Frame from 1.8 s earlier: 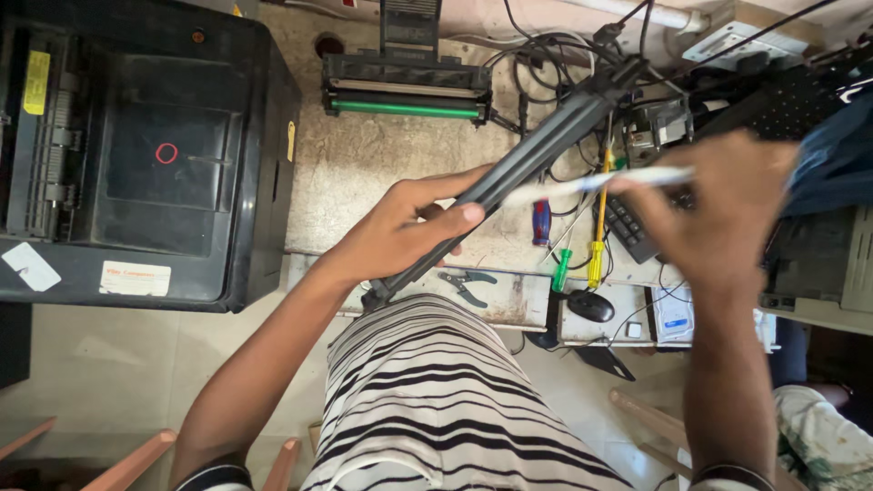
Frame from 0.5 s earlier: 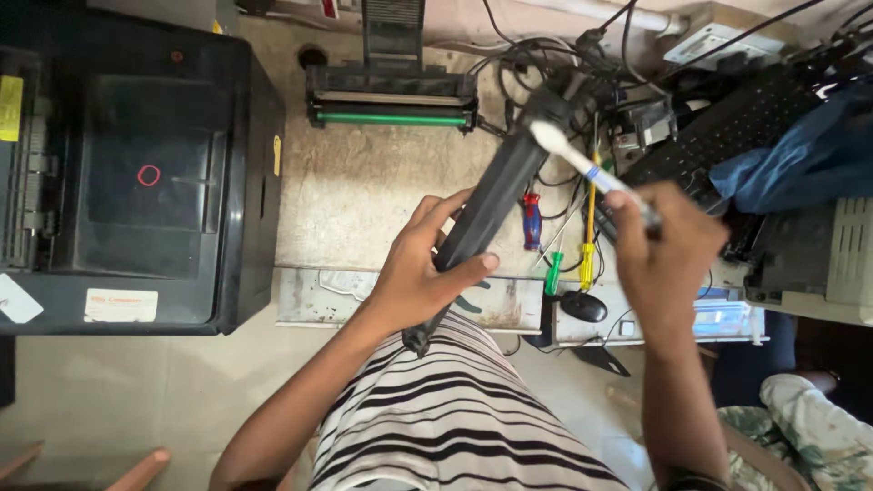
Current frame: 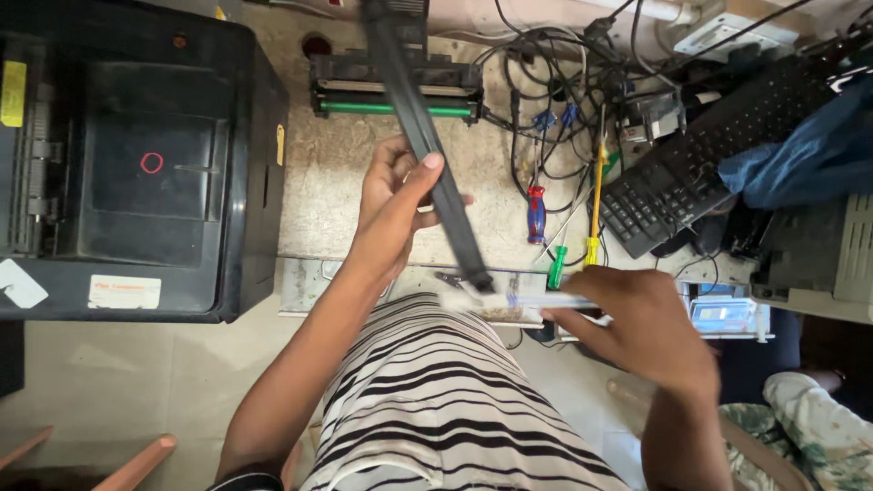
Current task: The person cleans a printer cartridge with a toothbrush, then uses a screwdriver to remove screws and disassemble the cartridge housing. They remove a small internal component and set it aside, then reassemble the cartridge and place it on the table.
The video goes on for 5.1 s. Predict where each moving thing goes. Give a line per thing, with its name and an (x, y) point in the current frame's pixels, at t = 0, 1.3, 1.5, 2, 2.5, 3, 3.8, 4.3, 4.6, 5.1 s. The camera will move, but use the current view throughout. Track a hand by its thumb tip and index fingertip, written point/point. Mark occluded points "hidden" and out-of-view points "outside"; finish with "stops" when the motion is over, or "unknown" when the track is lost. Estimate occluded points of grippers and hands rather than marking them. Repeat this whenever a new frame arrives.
long black cartridge section with blade: (426, 147) (401, 139) (384, 130) (422, 210) (395, 235) (377, 212) (384, 205) (382, 198) (402, 206) (388, 147)
white and blue toothbrush: (518, 300) (536, 216) (525, 237) (564, 248) (571, 267) (530, 232) (521, 229) (554, 219) (553, 216) (547, 234)
left hand: (433, 158)/(427, 146) (383, 121)/(418, 127) (367, 119)/(399, 120) (428, 265)/(443, 221) (365, 247)/(390, 194) (347, 220)/(363, 167) (361, 210)/(370, 158) (360, 215)/(370, 155) (384, 227)/(392, 164) (407, 200)/(357, 138)
right hand: (552, 308)/(563, 292) (535, 244)/(528, 236) (525, 254)/(517, 247) (579, 257)/(564, 279) (595, 270)/(615, 280) (552, 267)/(548, 250) (540, 263)/(538, 246) (581, 251)/(575, 236) (574, 248)/(570, 233) (558, 264)/(557, 255)

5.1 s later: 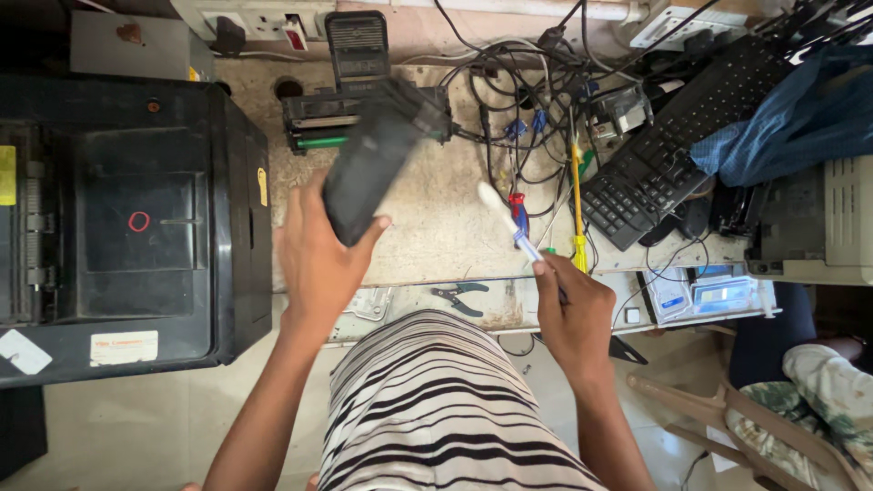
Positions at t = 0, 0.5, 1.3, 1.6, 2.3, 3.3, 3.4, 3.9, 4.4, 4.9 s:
long black cartridge section with blade: (357, 177) (379, 145) (344, 181) (352, 199) (412, 236) (443, 236) (442, 236) (445, 219) (437, 226) (430, 247)
white and blue toothbrush: (522, 240) (453, 279) (452, 292) (464, 293) (546, 196) (460, 295) (460, 308) (446, 321) (489, 303) (565, 172)
left hand: (383, 225)/(326, 173) (413, 175)/(372, 151) (382, 171)/(357, 151) (362, 185)/(362, 175) (385, 210)/(436, 235) (437, 182)/(478, 220) (436, 179)/(477, 216) (436, 173)/(474, 209) (426, 184)/(466, 217) (416, 227)/(453, 254)
right hand: (536, 267)/(536, 259) (472, 296)/(486, 292) (467, 308)/(473, 299) (485, 307)/(494, 302) (568, 229)/(559, 225) (504, 298)/(503, 288) (507, 294)/(506, 286) (492, 318)/(485, 303) (526, 299)/(513, 285) (588, 198)/(586, 202)

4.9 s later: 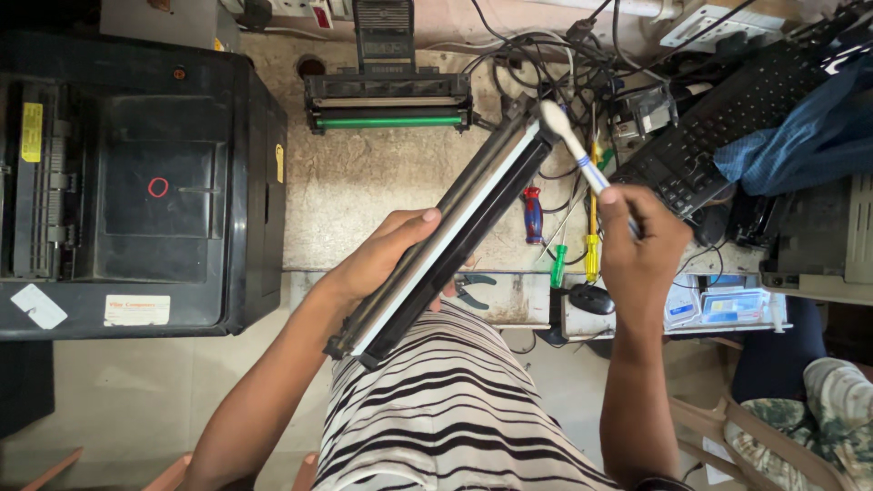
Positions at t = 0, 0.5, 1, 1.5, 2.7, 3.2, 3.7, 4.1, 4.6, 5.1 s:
long black cartridge section with blade: (445, 232) (439, 238) (379, 245) (363, 258) (332, 291) (360, 151) (369, 104) (368, 96) stops
white and blue toothbrush: (587, 165) (625, 147) (590, 212) hidden (581, 211) stops
Samsung toner cartridge with green drum: (387, 98) (387, 98) (387, 98) (387, 98) (413, 183) (426, 251) (423, 253) (424, 254) (431, 242) (427, 243)
left hand: (433, 211)/(467, 241) (423, 218)/(457, 243) (371, 220)/(399, 239) (352, 238)/(374, 247) (311, 280)/(335, 267) (360, 110)/(357, 126) (395, 73)/(387, 74) (393, 86)/(376, 69) (419, 187)/(417, 181) (420, 293)/(426, 263)
right hand: (608, 194)/(606, 198) (642, 184)/(638, 189) (594, 241)/(596, 214) (531, 211)/(544, 189) (457, 223)/(432, 153) (463, 278)/(439, 221) (464, 279)/(437, 223) (464, 282)/(437, 224) (463, 267)/(470, 204) (468, 264)/(481, 197)

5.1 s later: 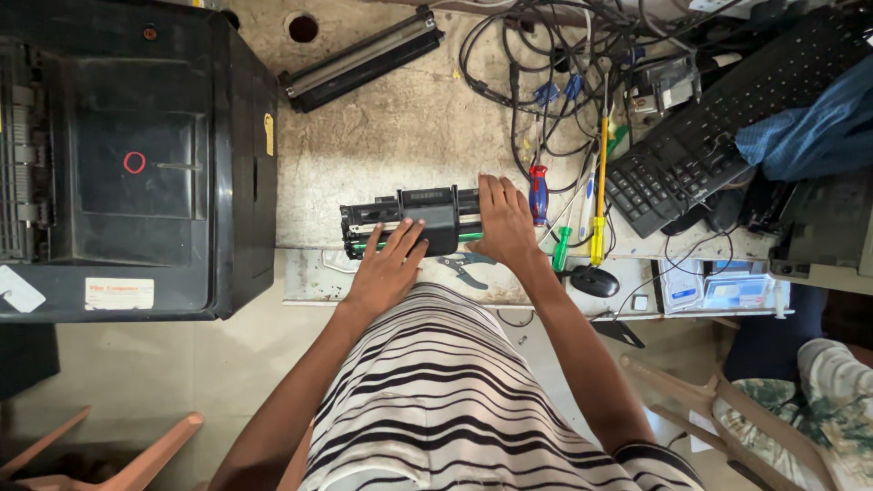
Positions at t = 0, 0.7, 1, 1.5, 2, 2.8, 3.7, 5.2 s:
Samsung toner cartridge with green drum: (426, 221) (426, 207) (424, 208) (426, 210) (417, 201) (490, 195) (520, 216) (465, 190)
left hand: (418, 274)/(424, 243) (400, 133)/(383, 102) (337, 200)/(331, 184) (357, 227)/(346, 202) (334, 214)/(333, 206) (322, 257)/(319, 222) (363, 263)/(305, 194) (324, 140)/(348, 119)
right hand: (468, 244)/(484, 175) (475, 240)/(476, 175) (476, 240)/(477, 174) (477, 222)/(506, 168) (496, 185)/(504, 159) (660, 242)/(661, 131) (701, 311)/(728, 251) (502, 286)/(650, 243)

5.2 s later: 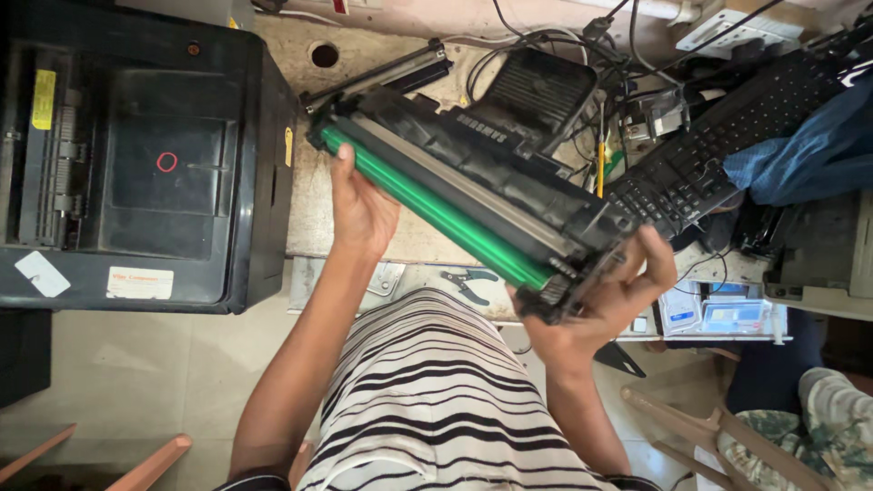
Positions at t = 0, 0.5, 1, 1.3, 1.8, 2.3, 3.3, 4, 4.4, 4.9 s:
Samsung toner cartridge with green drum: (475, 188) (464, 185) (432, 176) (430, 178) (432, 165) (439, 164) (413, 211) (418, 214) (445, 202) (445, 196)
left hand: (343, 147)/(366, 130) (328, 151)/(338, 124) (301, 163)/(306, 123) (295, 165)/(302, 123) (297, 180)/(298, 133) (313, 213)/(303, 148) (293, 251)/(281, 137) (323, 262)/(304, 222) (359, 244)/(329, 205) (362, 236)/(331, 188)
right hand: (508, 275)/(645, 234) (522, 275)/(645, 221) (523, 281)/(634, 215) (526, 296)/(636, 214) (525, 258)/(644, 193) (545, 258)/(657, 181) (544, 324)/(682, 222) (565, 312)/(624, 224) (557, 285)/(625, 172) (566, 285)/(617, 162)

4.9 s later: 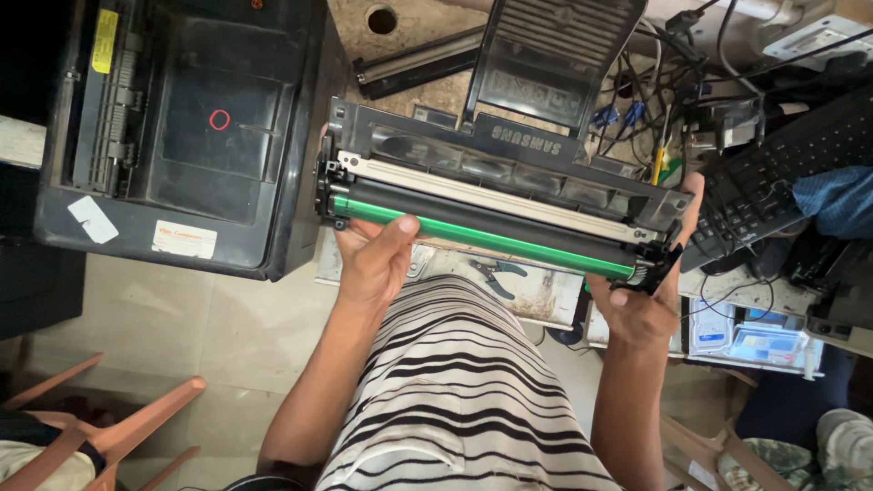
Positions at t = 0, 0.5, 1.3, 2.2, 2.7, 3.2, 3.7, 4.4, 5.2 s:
Samsung toner cartridge with green drum: (502, 191) (505, 190) (486, 182) (487, 196) (476, 190) (474, 186) (485, 182) stops
red and blue screwdriver: (604, 199) (604, 199) (604, 199) (604, 199) (604, 199) (591, 205) (675, 286) (644, 330) (670, 315)
left hand: (411, 221)/(384, 167) (415, 221)/(394, 171) (411, 162)/(425, 151) (482, 240)/(504, 181) (514, 234)/(517, 177) (514, 221)/(516, 165) (523, 226)/(536, 165) (541, 237)/(564, 175) (524, 224)/(571, 184)
right hand: (616, 300)/(693, 178) (620, 301)/(693, 178) (517, 254)/(602, 191) (482, 247)/(566, 196) (534, 243)/(542, 193) (577, 216)/(597, 210) (698, 312)/(704, 287) (666, 358)/(676, 335) (671, 331)/(708, 321)

